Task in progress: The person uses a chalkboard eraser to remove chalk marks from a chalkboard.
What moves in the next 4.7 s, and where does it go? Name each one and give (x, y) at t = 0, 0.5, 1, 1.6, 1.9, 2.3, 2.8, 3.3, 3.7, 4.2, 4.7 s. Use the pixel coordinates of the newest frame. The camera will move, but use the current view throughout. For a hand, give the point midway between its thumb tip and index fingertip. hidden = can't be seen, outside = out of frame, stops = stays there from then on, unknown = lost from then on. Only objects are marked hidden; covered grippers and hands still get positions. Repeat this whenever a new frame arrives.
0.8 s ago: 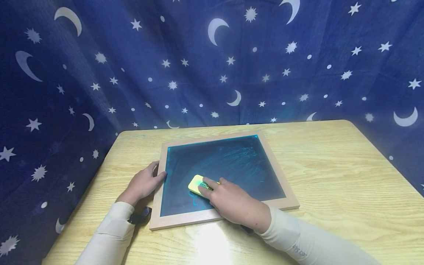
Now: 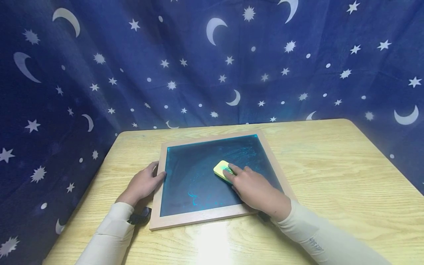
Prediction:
yellow chalkboard eraser: (225, 172) (239, 168) (234, 169) (223, 181) (221, 183) (232, 176) (239, 172) (244, 157) (257, 148) (269, 145) (281, 142)
right hand: (230, 180) (244, 177) (240, 178) (228, 191) (227, 194) (237, 186) (245, 182) (248, 166) (260, 156) (272, 149) (283, 148)

